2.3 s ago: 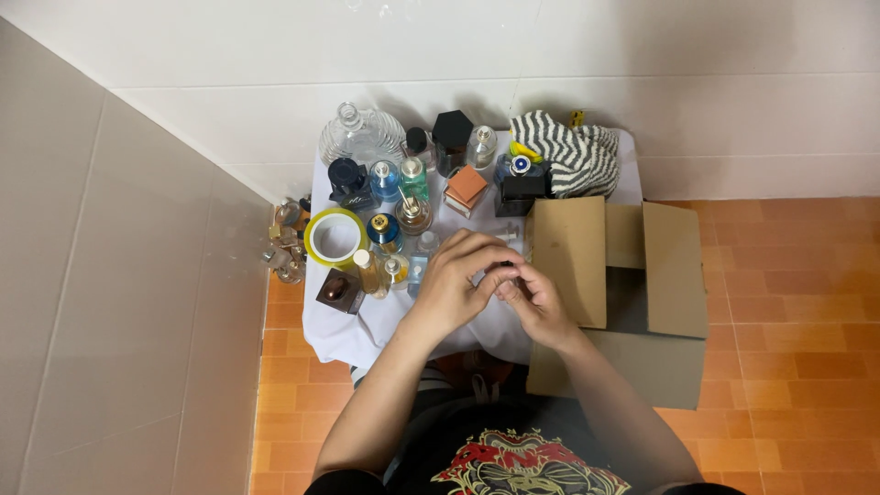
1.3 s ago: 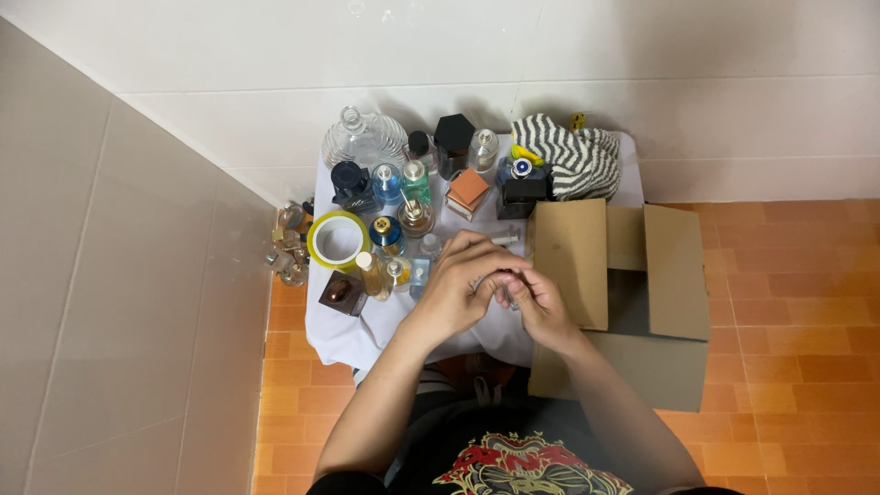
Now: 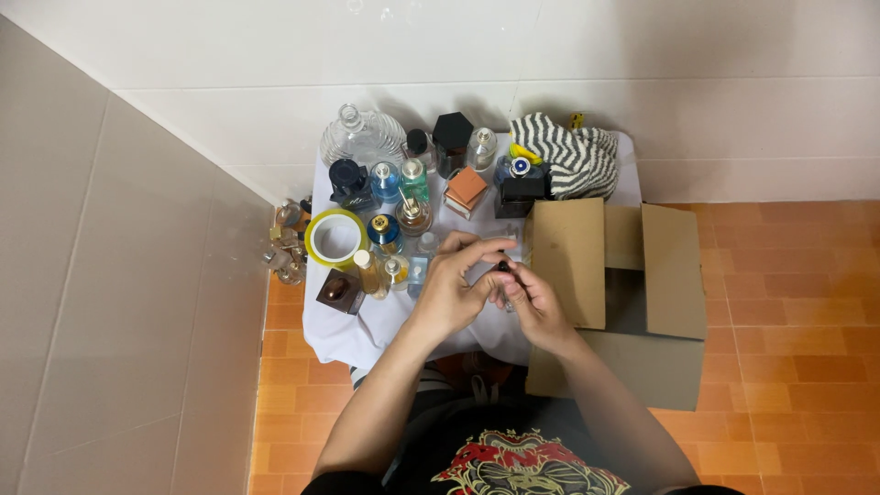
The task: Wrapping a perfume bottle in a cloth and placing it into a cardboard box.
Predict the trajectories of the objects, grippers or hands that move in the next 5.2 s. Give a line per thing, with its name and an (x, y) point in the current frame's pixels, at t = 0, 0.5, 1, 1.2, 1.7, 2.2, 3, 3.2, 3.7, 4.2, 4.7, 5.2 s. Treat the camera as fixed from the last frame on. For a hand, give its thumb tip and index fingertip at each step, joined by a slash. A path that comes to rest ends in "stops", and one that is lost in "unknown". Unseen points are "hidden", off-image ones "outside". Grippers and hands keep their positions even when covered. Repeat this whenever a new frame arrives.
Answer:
small clear glass spray vial: (506, 287) (505, 285) (507, 291) (509, 291) (508, 290) (506, 291) (552, 276) (580, 268) (576, 268) (561, 275) (522, 290) (513, 292)
small black cap: hidden (496, 247) (496, 247) (496, 247) (496, 247) (496, 247) (496, 247) (496, 247) (496, 247) (500, 250) (485, 260) (486, 280)
left hand: (513, 277)/(512, 243) (512, 278)/(506, 237) (514, 279)/(516, 245) (512, 279)/(515, 244) (515, 277)/(507, 265) (513, 276)/(509, 274) (487, 258)/(498, 241) (498, 273)/(511, 263) (495, 273)/(501, 255) (490, 271)/(496, 257) (471, 253)/(491, 244) (489, 262)/(499, 258)
right hand: (509, 280)/(490, 271) (506, 280)/(490, 270) (512, 283)/(493, 269) (513, 282)/(492, 269) (510, 278)/(491, 284) (510, 282)/(491, 288) (564, 265)/(540, 255) (593, 256)/(577, 239) (588, 255)/(570, 242) (567, 261)/(547, 255) (524, 276)/(505, 274) (511, 284)/(496, 285)

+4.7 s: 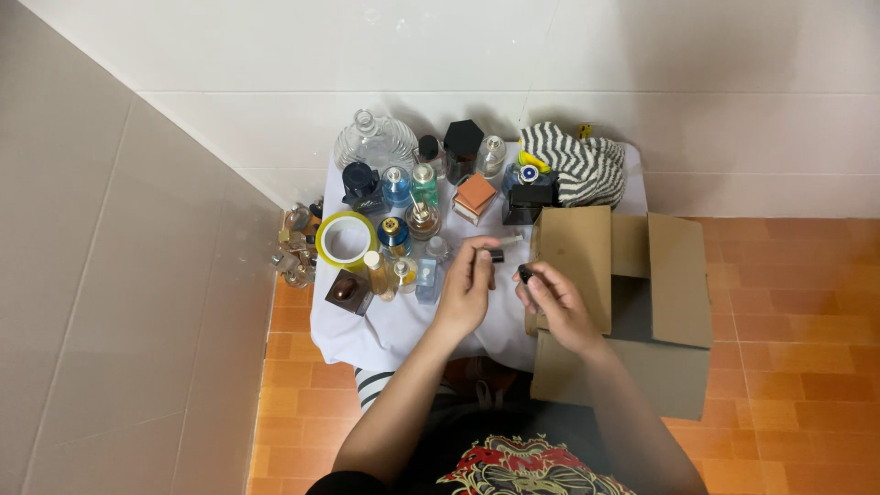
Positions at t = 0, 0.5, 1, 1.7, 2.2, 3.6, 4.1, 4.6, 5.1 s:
small clear glass spray vial: (529, 292) (520, 294) (524, 297) (514, 296) (508, 301) (491, 316) (489, 315) (490, 314) (488, 302)
small black cap: (496, 256) (498, 271) (505, 271) (494, 275) (492, 277) (479, 283) (478, 286) (477, 285) (473, 276)
black and white striped cloth: (577, 164) (577, 164) (577, 164) (577, 164) (577, 164) (577, 164) (568, 159) (606, 104) (636, 163)
left hand: (480, 254)/(500, 246) (498, 261)/(508, 258) (514, 269)/(520, 258) (507, 287)/(509, 264) (505, 296)/(504, 257) (483, 303)/(465, 250) (484, 306)/(470, 255) (483, 305)/(473, 256) (479, 293)/(473, 252)
right hand: (531, 277)/(513, 276) (519, 285)/(503, 286) (516, 287)/(501, 292) (491, 293)/(486, 298) (490, 323)/(495, 274) (574, 209)/(591, 166) (592, 174)/(597, 169) (651, 115)/(640, 113) (691, 156)/(667, 132)

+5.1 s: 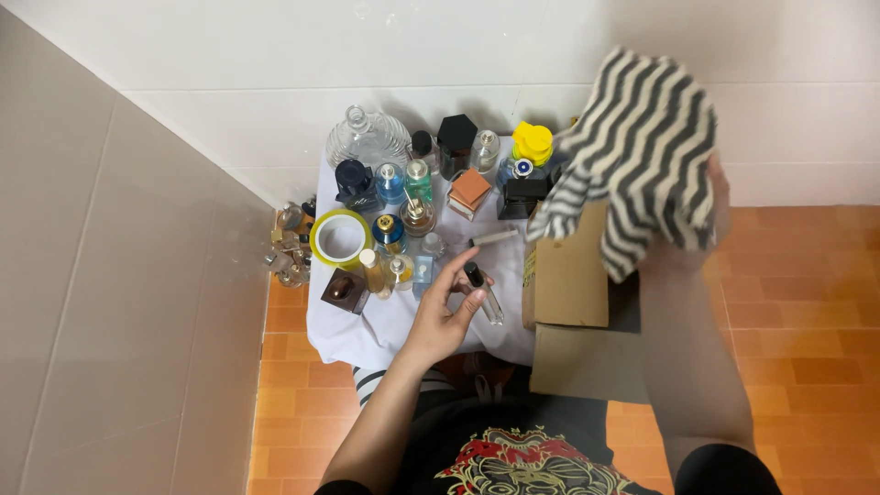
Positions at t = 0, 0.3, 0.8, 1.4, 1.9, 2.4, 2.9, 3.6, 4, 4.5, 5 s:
small clear glass spray vial: (488, 300) (474, 292) (479, 281) (500, 277) (487, 267) (482, 257) (470, 262) (485, 292) (490, 298) (491, 299) hidden
small black cap: (474, 275) (466, 259) (478, 252) (490, 257) (474, 250) (471, 234) (468, 231) (494, 261) (509, 278) hidden hidden
black and white striped cloth: (635, 158) (563, 236) (513, 268) (503, 279) (507, 291) (506, 290) (519, 258) (508, 264) stops
left hand: (479, 292)/(471, 250) (465, 276)/(467, 236) (476, 267)/(481, 229) (506, 274)/(493, 247) (495, 269)/(474, 241) (496, 263)/(499, 250) (465, 255)/(487, 257) (492, 277)/(491, 308) (496, 281)/(492, 313) (497, 281)/(493, 312) (503, 282)/(498, 315)
right hand: (689, 150)/(664, 126) (626, 204)/(600, 196) (517, 276)/(517, 277) (504, 287)/(511, 257) (499, 290)/(493, 257) (497, 287)/(488, 263) (540, 259)/(524, 256) (504, 287)/(514, 267) (513, 279)/(523, 277) (502, 287)/(513, 278) (503, 289)/(515, 278)

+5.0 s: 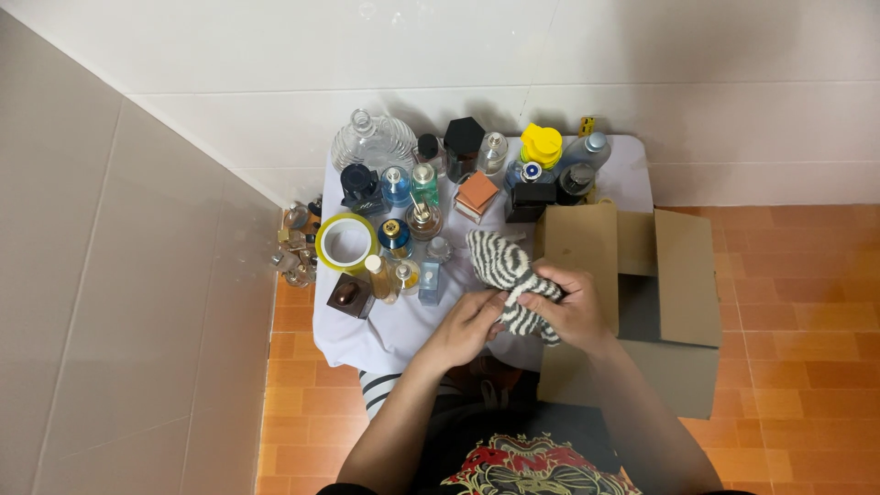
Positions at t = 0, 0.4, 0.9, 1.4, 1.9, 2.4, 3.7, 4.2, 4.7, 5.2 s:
small black cap: hidden hidden hidden (511, 296) hidden hidden hidden (508, 286) (504, 283) (509, 277)
black and white striped cloth: (516, 283) (514, 284) (507, 284) (514, 286) (507, 291) (509, 289) (507, 290) (510, 294) (509, 293) (501, 294)
left hand: (506, 292)/(501, 326) (503, 291)/(497, 324) (498, 292)/(495, 321) (500, 296)/(506, 328) (498, 295)/(498, 327) (495, 294)/(491, 324) (490, 292)/(491, 315) (495, 293)/(498, 315) (492, 288)/(495, 292) (486, 284)/(486, 292)
right hand: (506, 299)/(519, 288) (517, 282)/(523, 296) (511, 289)/(508, 270) (525, 283)/(521, 281) (503, 301)/(513, 292) (509, 291)/(520, 292) (506, 291)/(516, 294) (508, 292)/(516, 292) (505, 293)/(512, 294) (499, 302)/(500, 286)

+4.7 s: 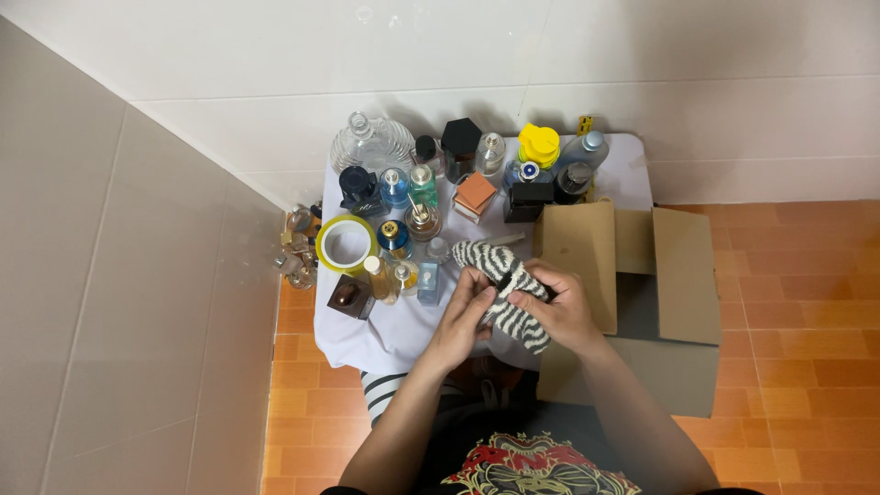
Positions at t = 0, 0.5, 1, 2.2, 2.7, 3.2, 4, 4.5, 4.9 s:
small clear glass spray vial: (490, 302) (492, 301) (501, 291) (497, 283) (497, 292) (475, 289) (491, 289) (489, 290) (484, 285)
small black cap: (502, 283) (507, 277) (516, 270) (496, 269) (485, 280) (456, 270) (473, 274) (468, 276) (463, 272)
left hand: (489, 289)/(493, 292) (484, 284)/(484, 293) (490, 276)/(495, 290) (481, 286)/(482, 281) (493, 292)/(486, 283) (464, 280)/(467, 275) (478, 284)/(489, 274) (484, 286)/(487, 272) (474, 284)/(481, 267)
right hand: (503, 293)/(510, 294) (497, 303)/(498, 287) (496, 294)/(504, 280) (497, 297)/(499, 282) (492, 306)/(496, 295) (487, 314)/(488, 303) (489, 313)/(494, 299) (487, 318)/(493, 294) (484, 320)/(484, 293)

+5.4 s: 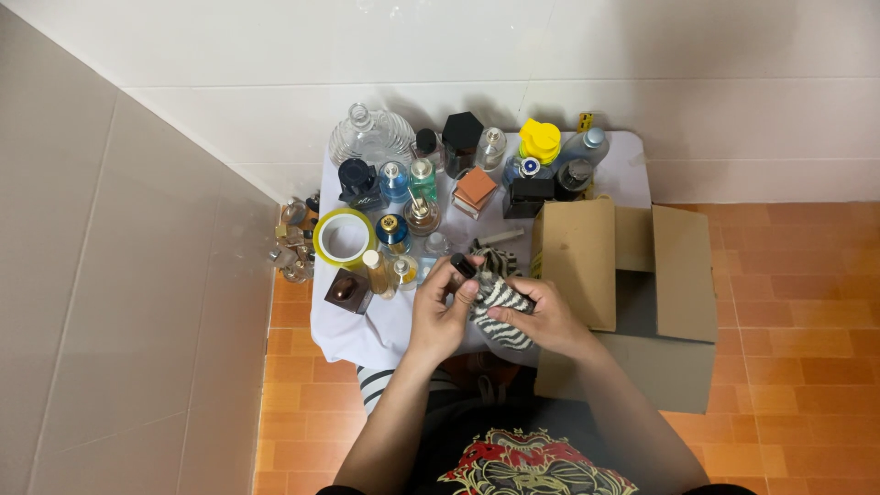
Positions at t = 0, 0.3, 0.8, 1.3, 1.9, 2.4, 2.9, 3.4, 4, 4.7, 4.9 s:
small clear glass spray vial: (485, 281) (480, 280) (489, 284) (491, 285) (481, 284) (478, 285) (459, 282) (494, 310) (499, 311) (495, 315) hidden
small black cap: (463, 265) (462, 263) (474, 266) (482, 266) (467, 264) (466, 264) (438, 253) hidden hidden hidden hidden
black and white striped cloth: (502, 300) (502, 302) (504, 302) (506, 305) (505, 303) (501, 303) (508, 295) (512, 269) (522, 285) (518, 289) (508, 288)
left hand: (473, 277)/(481, 260) (471, 276)/(478, 256) (481, 281)/(469, 241) (484, 281)/(474, 245) (476, 280)/(465, 245) (474, 280)/(459, 242) (444, 269)/(416, 234) (498, 293)/(488, 258) (499, 300)/(501, 276) (493, 297)/(501, 280) (491, 299)/(498, 281)
right hand: (485, 314)/(490, 306) (488, 315)/(490, 311) (489, 310)/(493, 306) (492, 304)/(497, 306) (486, 310)/(500, 317) (486, 320)/(490, 317) (503, 303)/(509, 313) (522, 286)/(519, 297) (521, 284)/(537, 302) (513, 297)/(523, 298) (501, 309)/(510, 297)

